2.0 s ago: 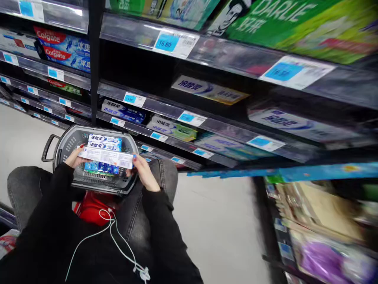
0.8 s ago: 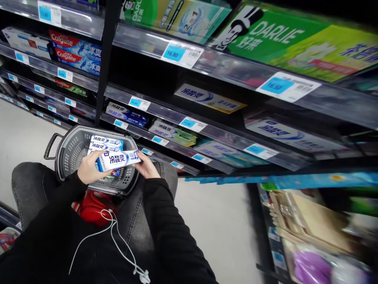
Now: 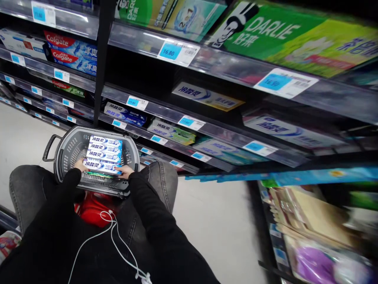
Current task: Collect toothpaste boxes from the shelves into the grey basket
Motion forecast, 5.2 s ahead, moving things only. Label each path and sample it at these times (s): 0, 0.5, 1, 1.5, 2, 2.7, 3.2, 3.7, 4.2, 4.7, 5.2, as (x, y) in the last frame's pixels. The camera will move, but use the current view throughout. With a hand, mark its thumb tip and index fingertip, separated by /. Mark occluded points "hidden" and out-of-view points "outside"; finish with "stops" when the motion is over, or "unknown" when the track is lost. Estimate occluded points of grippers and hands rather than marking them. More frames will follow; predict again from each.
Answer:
white and yellow toothpaste box: (208, 96) (208, 96) (208, 96) (204, 93) (204, 94) (107, 174) (113, 181) (107, 164) (106, 154) stops
left hand: (89, 167)/(88, 162) (91, 168)/(90, 161) (91, 164)/(88, 156) (91, 160)/(90, 155) (88, 157)/(88, 153) (88, 167)/(84, 157) (93, 161)/(90, 165) (86, 157)/(84, 157) (84, 158)/(80, 148) (85, 164)/(78, 146) (84, 154)/(81, 152)

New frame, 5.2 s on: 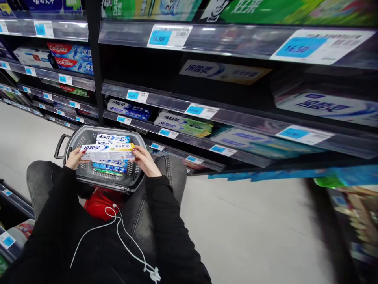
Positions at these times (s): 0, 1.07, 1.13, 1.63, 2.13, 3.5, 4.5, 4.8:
white and blue toothpaste box: (105, 157) (105, 157) (105, 157) (105, 157) (105, 157) (106, 160) (84, 166) (79, 157)
white and yellow toothpaste box: (108, 151) (117, 156) (117, 158) (121, 157) hidden (125, 152) (120, 164) (112, 165)
left hand: (87, 150)/(86, 149) (98, 169)/(102, 157) (101, 173)/(106, 163) (116, 169)/(114, 167) (97, 163)/(94, 160) (101, 158)/(98, 159) (62, 171)/(65, 168) (60, 167)/(63, 164)
right hand: (131, 149)/(130, 147) (137, 149)/(140, 135) (134, 147)/(137, 138) (116, 156)/(118, 157) unknown

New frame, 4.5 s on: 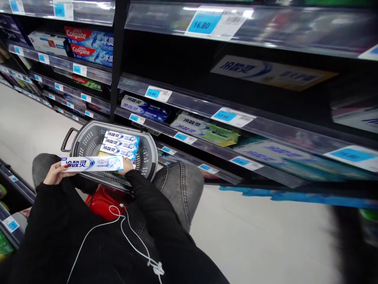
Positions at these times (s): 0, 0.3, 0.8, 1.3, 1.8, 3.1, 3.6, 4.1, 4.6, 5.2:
white and blue toothpaste box: (92, 164) (88, 153) (89, 156) (92, 156) (137, 142) (155, 71) stops
white and yellow toothpaste box: (128, 163) (119, 163) (117, 163) (117, 162) (114, 160) stops
white and yellow toothpaste box: (272, 73) (272, 73) (272, 73) (272, 73) (272, 73) hidden hidden (269, 77) (125, 160) (117, 164)
left hand: (69, 166)/(71, 163) (67, 161)/(70, 159) (68, 161)/(71, 160) (70, 163)/(72, 161) (86, 149)/(95, 145) (98, 151)/(103, 149) (98, 152)/(103, 151) (100, 152)/(103, 149) (101, 167)/(106, 144) (99, 153)/(101, 156)
right hand: (119, 167)/(118, 160) (125, 162)/(123, 160) (120, 161)/(119, 159) (116, 157)/(115, 155) (168, 147)/(160, 137) unknown

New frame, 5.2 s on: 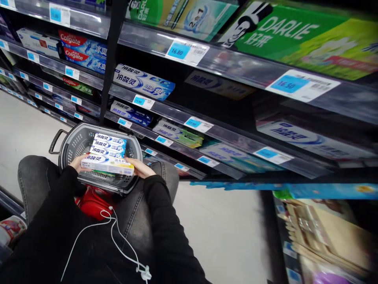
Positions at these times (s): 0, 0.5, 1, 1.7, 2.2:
white and yellow toothpaste box: (108, 165) (107, 161) (109, 155) (121, 169) (119, 167)
left hand: (91, 154)/(91, 157) (88, 153)/(91, 153) (89, 157)/(88, 147) (123, 180)/(122, 158) (123, 181)/(120, 157)
right hand: (122, 158)/(120, 163) (123, 153)/(122, 157) (128, 158)/(130, 148) (124, 148)/(114, 152) (124, 148)/(115, 151)

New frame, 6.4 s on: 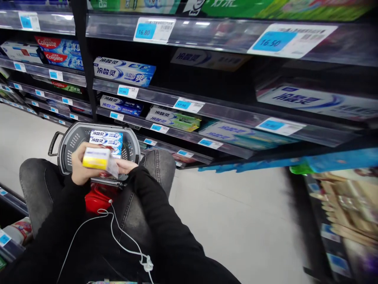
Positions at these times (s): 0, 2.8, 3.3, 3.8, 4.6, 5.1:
white and yellow toothpaste box: (102, 161) (110, 142) stops
white and yellow toothpaste box: (210, 60) hidden hidden hidden (93, 156) (95, 154)

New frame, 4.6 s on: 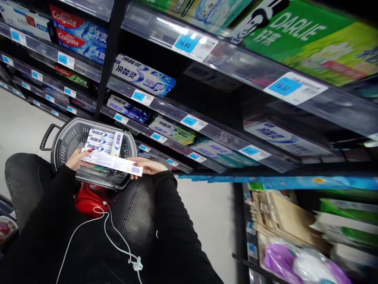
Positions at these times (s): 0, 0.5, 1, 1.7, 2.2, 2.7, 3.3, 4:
white and yellow toothpaste box: (112, 163) (109, 158) (109, 158) (101, 170) (94, 160) (108, 146) stops
left hand: (93, 151)/(95, 152) (90, 149)/(92, 150) (90, 148)/(91, 154) (88, 144)/(95, 141) (92, 148)/(84, 139) (96, 156)/(93, 149) (104, 165)/(104, 156) (105, 164)/(105, 153)
right hand: (133, 165)/(123, 164) (127, 158)/(120, 158) (127, 152)/(122, 154) (101, 184)/(110, 167) (93, 178)/(101, 168) (104, 149)/(114, 145) (112, 149)/(122, 146) (106, 149)/(124, 147)

